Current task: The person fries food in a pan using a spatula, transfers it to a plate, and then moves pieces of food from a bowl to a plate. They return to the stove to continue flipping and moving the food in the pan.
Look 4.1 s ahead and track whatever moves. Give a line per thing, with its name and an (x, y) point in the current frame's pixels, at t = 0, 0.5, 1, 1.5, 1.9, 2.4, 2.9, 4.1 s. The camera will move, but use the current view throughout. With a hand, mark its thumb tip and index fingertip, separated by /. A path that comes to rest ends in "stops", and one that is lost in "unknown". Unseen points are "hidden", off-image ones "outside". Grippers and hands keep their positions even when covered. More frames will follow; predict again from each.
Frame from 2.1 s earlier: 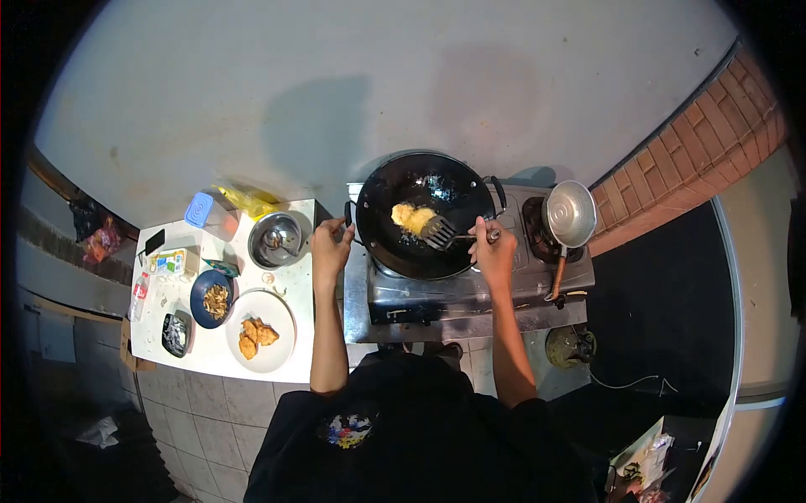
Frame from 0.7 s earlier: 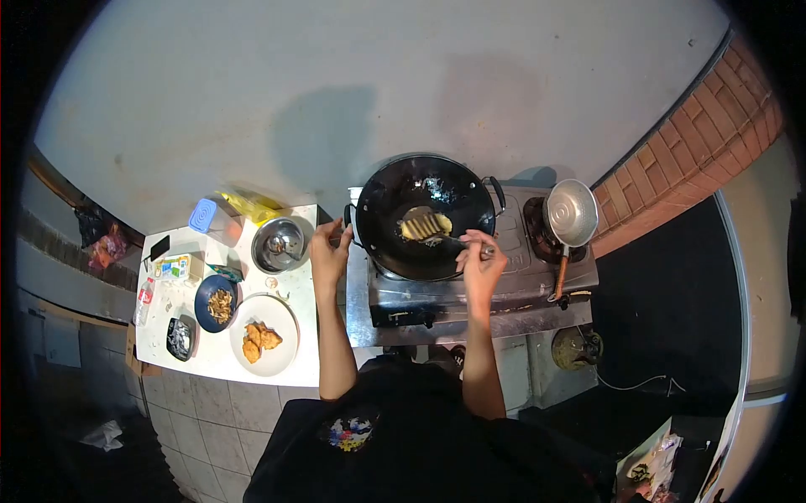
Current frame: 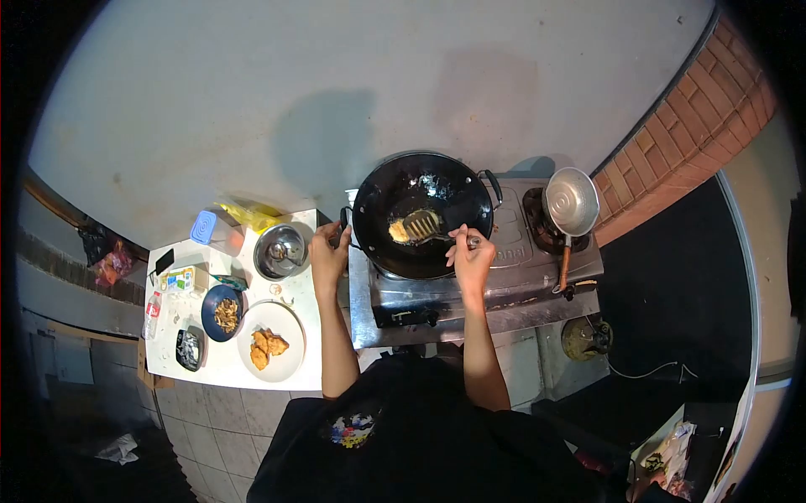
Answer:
slotted metal spatula: (440, 236) (433, 243) (437, 238) (438, 237) (437, 237) (439, 236) (438, 235) (456, 225)
right hand: (462, 225)/(452, 237) (452, 232)/(446, 244) (452, 219)/(454, 234) (455, 221)/(455, 234) (454, 223)/(453, 233) (454, 221)/(454, 235) (448, 219)/(449, 228) (472, 205)/(467, 220)

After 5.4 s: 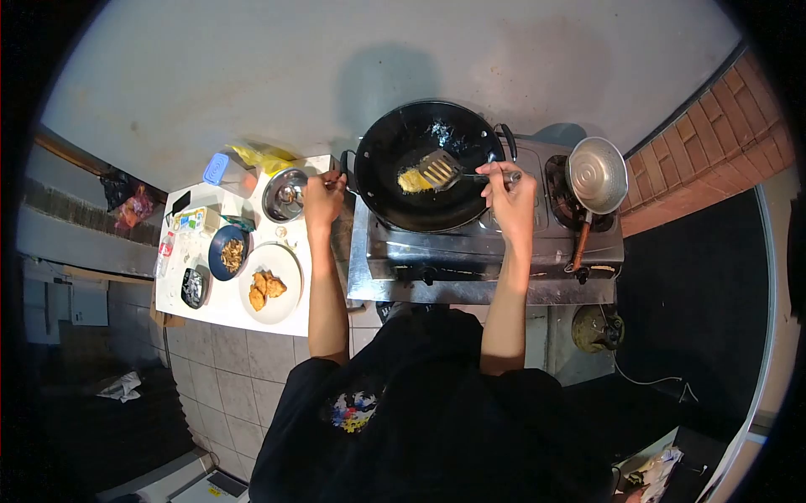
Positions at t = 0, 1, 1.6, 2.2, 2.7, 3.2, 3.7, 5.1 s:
slotted metal spatula: (465, 176) (466, 180) (467, 171) (480, 167) (475, 156) (480, 151) (493, 157) (506, 184)
left hand: (343, 176)/(337, 173) (343, 173)/(337, 170) (344, 176)/(337, 172) (343, 174)/(337, 171) (340, 174)/(336, 172) (315, 195)/(311, 195) (335, 178)/(326, 173) (340, 165)/(336, 163)
right hand: (492, 163)/(482, 172) (505, 163)/(493, 174) (502, 165)/(492, 169) (517, 169)/(505, 170) (550, 174)/(541, 173) (545, 172)/(533, 171) (556, 183)/(541, 180) (559, 209)/(540, 206)

